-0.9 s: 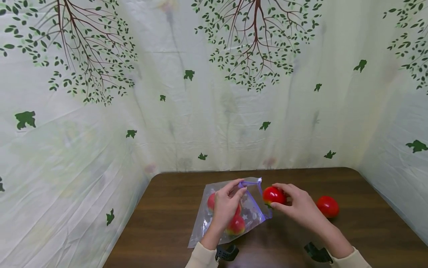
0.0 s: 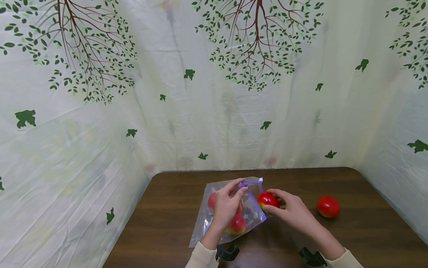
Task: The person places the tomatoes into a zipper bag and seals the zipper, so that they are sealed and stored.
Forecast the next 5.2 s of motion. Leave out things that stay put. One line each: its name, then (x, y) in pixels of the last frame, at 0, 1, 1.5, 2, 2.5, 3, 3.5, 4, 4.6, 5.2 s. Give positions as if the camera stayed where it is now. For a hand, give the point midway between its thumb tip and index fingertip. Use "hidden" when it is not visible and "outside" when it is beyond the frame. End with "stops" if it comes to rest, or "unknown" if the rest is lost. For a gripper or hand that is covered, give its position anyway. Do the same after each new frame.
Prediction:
red tomato: (267, 202) (249, 213) stops
right hand: (258, 199) (256, 199) (259, 198) (265, 194) (270, 191) (274, 190) (279, 188) (286, 186) (296, 184) (305, 188)

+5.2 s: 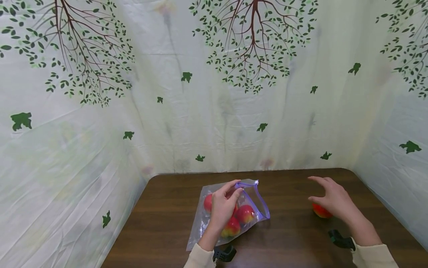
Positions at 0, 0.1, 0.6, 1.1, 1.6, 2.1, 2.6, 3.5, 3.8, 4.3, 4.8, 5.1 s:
red tomato: (324, 208) (324, 208) (324, 208) (324, 208) (324, 207) (323, 206) (323, 205) (320, 200) (319, 198) (318, 196) (315, 195) (313, 193)
right hand: (301, 189) (302, 190) (307, 194) (308, 199) (309, 203) (311, 203) (310, 202) (308, 198) (307, 197) (305, 195) (303, 193) (301, 192)

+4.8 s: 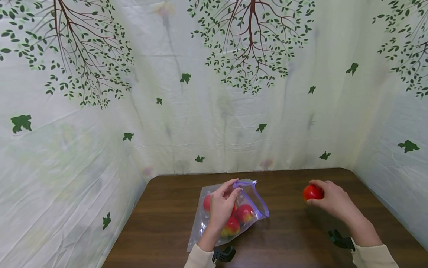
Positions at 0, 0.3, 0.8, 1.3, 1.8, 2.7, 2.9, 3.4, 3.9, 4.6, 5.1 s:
red tomato: (314, 194) (311, 193) (307, 193) (300, 193) (294, 194) (279, 197) (275, 199) (270, 200) (266, 198) (263, 198) (260, 197)
right hand: (302, 193) (300, 192) (295, 192) (288, 192) (282, 191) (269, 193) (265, 194) (261, 195) (258, 194) (255, 194) (251, 193)

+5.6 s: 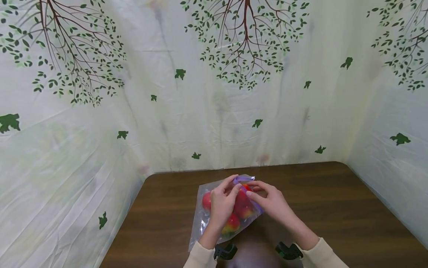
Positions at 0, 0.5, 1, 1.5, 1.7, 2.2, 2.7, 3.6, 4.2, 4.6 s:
clear zipper bag with purple seal: (224, 211) (224, 212) (224, 211) (226, 210) (226, 211) (231, 212) (233, 213) (237, 211) (245, 206) (248, 206)
red tomato: (245, 210) (245, 210) (245, 210) (246, 213) (246, 215) (251, 221) (253, 225) (257, 227) (265, 220) hidden
red tomato: (243, 194) (238, 196) (238, 196) (239, 196) (240, 196) (245, 199) (243, 200) (250, 199) (255, 197) (258, 198)
left hand: (234, 180) (233, 180) (234, 181) (239, 184) (241, 186) (251, 193) (258, 199) (261, 204) (272, 215) (278, 230)
right hand: (240, 188) (243, 188) (255, 181) (253, 183) (253, 182) (255, 181) (256, 181) (260, 179) (269, 174) (273, 173)

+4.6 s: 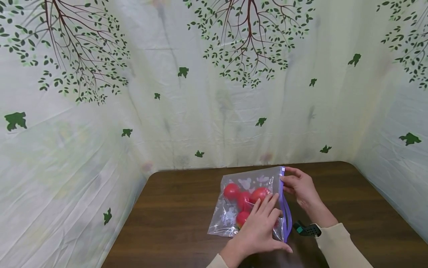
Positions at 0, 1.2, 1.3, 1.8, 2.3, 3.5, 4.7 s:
clear zipper bag with purple seal: (250, 205) (254, 194) (254, 194) (248, 202) (246, 206) stops
red tomato: hidden (265, 204) (263, 204) (261, 213) (261, 213) (260, 217) (259, 217)
red tomato: (261, 197) (265, 188) (266, 188) (264, 195) (262, 196) (261, 197) (258, 198)
left hand: (280, 230) (262, 218) (261, 220) (259, 237) (268, 234) (264, 174) (266, 170)
right hand: (276, 172) (284, 170) (285, 170) (278, 176) (275, 176) (272, 177) (267, 174)

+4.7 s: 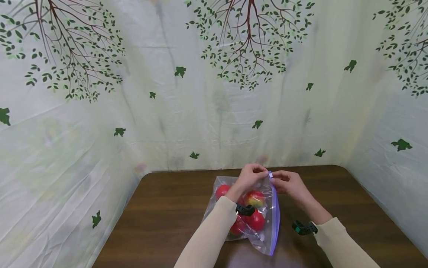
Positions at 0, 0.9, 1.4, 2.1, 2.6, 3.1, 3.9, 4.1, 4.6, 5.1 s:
clear zipper bag with purple seal: (241, 211) (238, 216) (235, 217) (234, 217) stops
red tomato: (255, 220) (251, 225) (250, 226) stops
red tomato: (254, 200) (252, 204) (250, 205) (247, 205) stops
left hand: (262, 173) (258, 177) (257, 177) (252, 175) (251, 175) stops
right hand: (263, 177) (259, 179) (258, 182) (255, 187) (255, 188) (255, 191) (254, 195) (253, 196) (254, 199) (254, 202)

